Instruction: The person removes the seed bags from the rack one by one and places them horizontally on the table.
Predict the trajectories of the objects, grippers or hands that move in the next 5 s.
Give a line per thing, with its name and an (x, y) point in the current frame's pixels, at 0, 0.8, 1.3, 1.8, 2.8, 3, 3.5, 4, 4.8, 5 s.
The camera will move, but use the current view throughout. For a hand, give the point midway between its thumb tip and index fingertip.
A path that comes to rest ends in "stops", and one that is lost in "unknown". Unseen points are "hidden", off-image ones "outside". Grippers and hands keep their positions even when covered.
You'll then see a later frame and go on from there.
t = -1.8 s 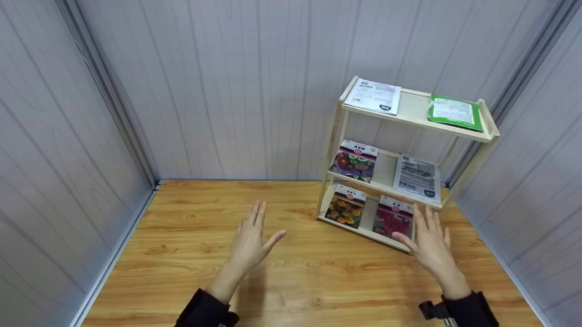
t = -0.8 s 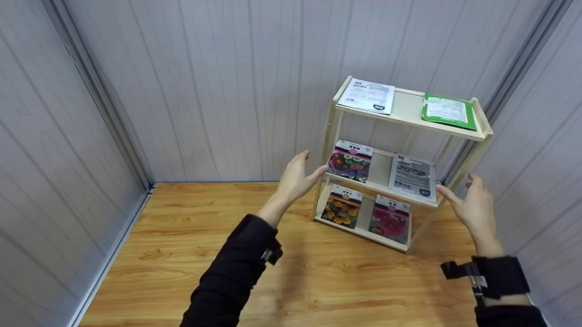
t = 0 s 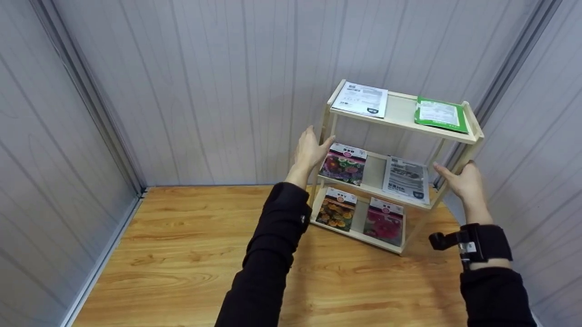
three-tier wooden rack: (387, 172) (387, 172) (383, 170) (376, 168) (373, 163) stops
left hand: (320, 130) (324, 126) (323, 126) (325, 126) (325, 128) (325, 127) (325, 127) (326, 126) (327, 92) (335, 85)
right hand: (442, 167) (448, 172) (454, 168) (455, 166) (453, 167) (454, 166) (459, 165) (450, 169) (426, 154) (421, 131)

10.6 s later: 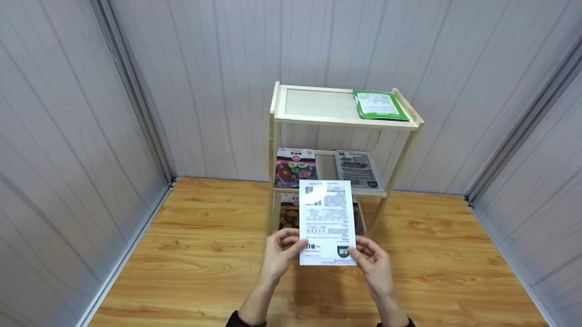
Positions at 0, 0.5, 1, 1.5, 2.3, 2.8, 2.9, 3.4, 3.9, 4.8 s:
red flower seed bag with white back: (327, 223) (325, 236) (328, 238) (340, 246) (338, 244) (336, 252) (335, 252) (331, 254) (331, 256) (331, 288)
left hand: (302, 236) (303, 249) (308, 252) (320, 263) (329, 270) (304, 248) (301, 249) (300, 259) (299, 256) (299, 273)
right hand: (350, 245) (344, 257) (344, 253) (336, 253) (345, 259) (345, 261) stops

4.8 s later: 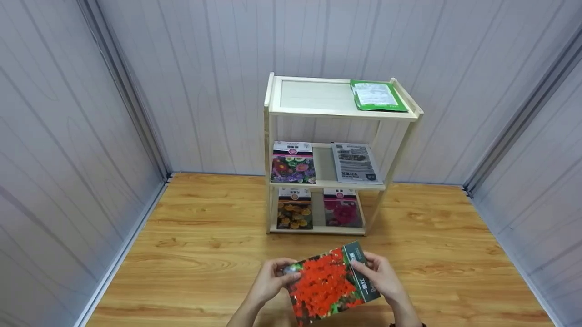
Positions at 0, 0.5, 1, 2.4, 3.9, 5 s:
red flower seed bag with white back: (330, 282) (331, 273) (332, 256) (328, 259) (318, 266) (248, 278)
left hand: (297, 268) (290, 250) (305, 262) (296, 249) (294, 264) (224, 276)
right hand: (348, 258) (351, 255) (359, 245) (343, 247) (335, 267) (353, 264)

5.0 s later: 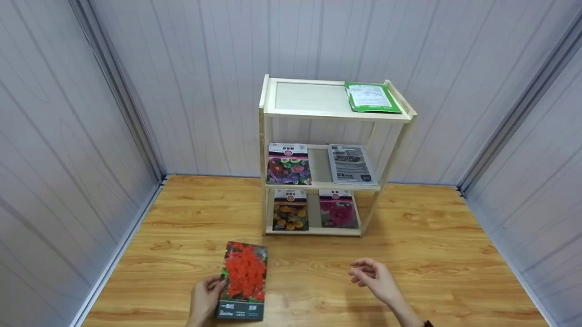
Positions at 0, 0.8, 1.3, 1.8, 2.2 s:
red flower seed bag with white back: (244, 280) (202, 287) stops
left hand: (220, 278) (177, 287) (181, 270) (225, 210) (271, 169)
right hand: (349, 265) (377, 232) (394, 204) (411, 154) (413, 122)

